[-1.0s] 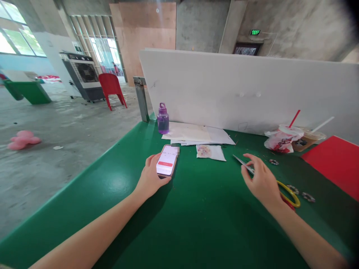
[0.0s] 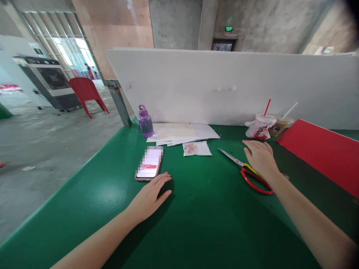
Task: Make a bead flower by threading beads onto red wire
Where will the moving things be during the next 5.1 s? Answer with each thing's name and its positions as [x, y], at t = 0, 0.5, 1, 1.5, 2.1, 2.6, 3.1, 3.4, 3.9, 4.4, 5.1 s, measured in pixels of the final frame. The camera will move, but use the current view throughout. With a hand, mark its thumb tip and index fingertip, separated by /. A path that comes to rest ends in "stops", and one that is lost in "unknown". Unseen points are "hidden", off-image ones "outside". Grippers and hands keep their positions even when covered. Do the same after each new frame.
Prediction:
thin red wire: hidden hidden [189, 187] [192, 195] [189, 181] [195, 180] [194, 176] [201, 176] [217, 197] [210, 184] [214, 179]
left hand: [169, 190]/[173, 179] [170, 194]/[174, 182] [176, 200]/[181, 186] [180, 184]/[189, 189] [179, 192]/[192, 195] [185, 201]/[191, 193] [188, 210]/[198, 211] [189, 214]/[200, 216] [184, 203]/[195, 201] [181, 197]/[182, 194] [174, 184]/[171, 187]
right hand: [247, 149]/[244, 141] [236, 143]/[236, 144] [209, 192]/[200, 185] [207, 203]/[202, 199] [207, 199]/[202, 198] [205, 200]/[200, 191] [219, 207]/[203, 191] [208, 223]/[203, 194] [228, 180]/[218, 185] [248, 158]/[244, 163] [270, 152]/[264, 155]

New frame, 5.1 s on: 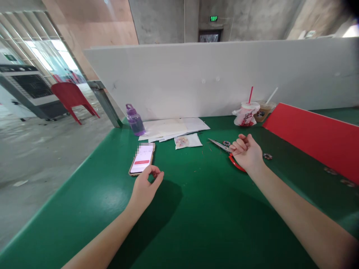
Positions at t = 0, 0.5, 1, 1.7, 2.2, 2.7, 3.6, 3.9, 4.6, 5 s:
thin red wire: [199, 164] [202, 164] [198, 160] [199, 160] [204, 170] [207, 179] [186, 193] [182, 202] [181, 205] [181, 207]
left hand: [163, 173]/[160, 176] [167, 174]/[166, 172] [160, 170]/[157, 167] [159, 169]/[156, 167] [170, 179]/[172, 181] [181, 198]/[187, 196] [175, 191]/[182, 184] [174, 190]/[183, 185] [182, 210]/[184, 212] [177, 206]/[178, 213]
right hand: [248, 134]/[243, 137] [266, 135]/[256, 136] [264, 131]/[252, 138] unknown

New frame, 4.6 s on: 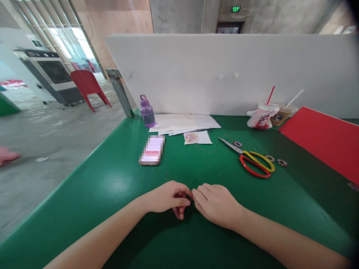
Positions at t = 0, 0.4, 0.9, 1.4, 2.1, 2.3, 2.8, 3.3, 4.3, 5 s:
thin red wire: [191, 199] [191, 200] [194, 195] [193, 185] [190, 176] [191, 177] [192, 188] [192, 189] [195, 179] [195, 168]
left hand: [192, 203]/[193, 205] [187, 199]/[188, 206] [190, 197]/[182, 204] [185, 186]/[187, 190] [176, 174]/[176, 180] [179, 176]/[175, 178] [188, 189]/[190, 185] [189, 190]/[184, 196] [185, 180]/[187, 187] [177, 169]/[180, 173]
right hand: [197, 198]/[196, 197] [199, 202]/[198, 204] [195, 196]/[202, 194] [198, 184]/[204, 186] [202, 175]/[210, 180] [201, 177]/[209, 182] [195, 189]/[200, 193] [195, 189]/[200, 190] [202, 178]/[210, 181] [209, 168]/[218, 171]

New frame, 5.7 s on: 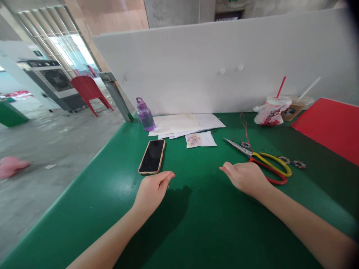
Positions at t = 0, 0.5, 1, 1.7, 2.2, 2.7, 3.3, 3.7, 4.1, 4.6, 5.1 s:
thin red wire: [199, 171] [199, 167] [201, 164] [202, 166] [198, 171] [200, 184] [201, 206] [202, 206] [201, 200] [201, 192] [201, 187]
left hand: [171, 176]/[174, 178] [166, 171]/[170, 172] [168, 173]/[170, 174] [171, 177]/[162, 184] [165, 175]/[166, 171] [177, 185]/[178, 180] [196, 208]/[192, 210] [195, 207]/[185, 214] [193, 204]/[182, 212] [188, 197]/[178, 206] [184, 192]/[175, 202]
right hand: [222, 169]/[233, 174] [226, 164]/[236, 169] [232, 159]/[242, 163] [234, 162]/[246, 166] [229, 170]/[241, 174] [221, 185]/[233, 187] [208, 206]/[217, 208] [207, 205]/[218, 205] [210, 199]/[222, 199] [213, 190]/[225, 191] [216, 184]/[229, 186]

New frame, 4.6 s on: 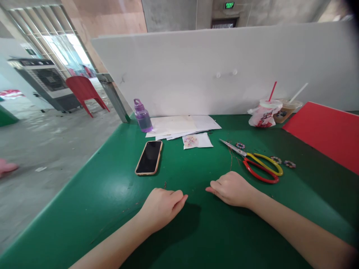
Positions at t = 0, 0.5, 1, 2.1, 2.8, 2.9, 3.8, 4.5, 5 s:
thin red wire: [197, 192] [197, 187] [199, 181] [200, 169] [200, 166] [200, 166] [197, 162] [197, 159] [197, 159]
left hand: [184, 197]/[174, 206] [181, 192]/[171, 202] [177, 188]/[170, 195] [167, 178]/[160, 187] [164, 174]/[156, 183] [164, 174]/[156, 183] [157, 168]/[158, 165] [154, 165]/[154, 166] [150, 165]/[151, 164]
right hand: [208, 190]/[221, 191] [212, 184]/[224, 186] [218, 177]/[230, 179] [231, 164]/[243, 168] [235, 162]/[246, 165] [236, 162]/[246, 164] [235, 160]/[243, 163] [240, 156]/[244, 157] [241, 155]/[247, 158]

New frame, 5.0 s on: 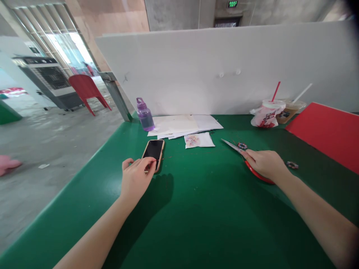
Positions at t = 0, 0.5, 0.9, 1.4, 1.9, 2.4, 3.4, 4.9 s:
thin red wire: [199, 158] hidden hidden hidden [201, 163] [213, 169] [204, 182] [219, 172]
left hand: [153, 163]/[154, 162] [153, 161]/[146, 142] [154, 162]/[146, 142] [155, 162]/[148, 144] [143, 157]/[141, 154] [161, 170]/[166, 167] [186, 195]/[184, 195] [182, 185]/[188, 174]
right hand: [244, 155]/[250, 158] [240, 160]/[246, 161] [243, 153]/[243, 149] [243, 154]/[242, 151] [235, 162]/[235, 159] [232, 165]/[231, 163] [223, 168]/[223, 167] [217, 173]/[211, 183]

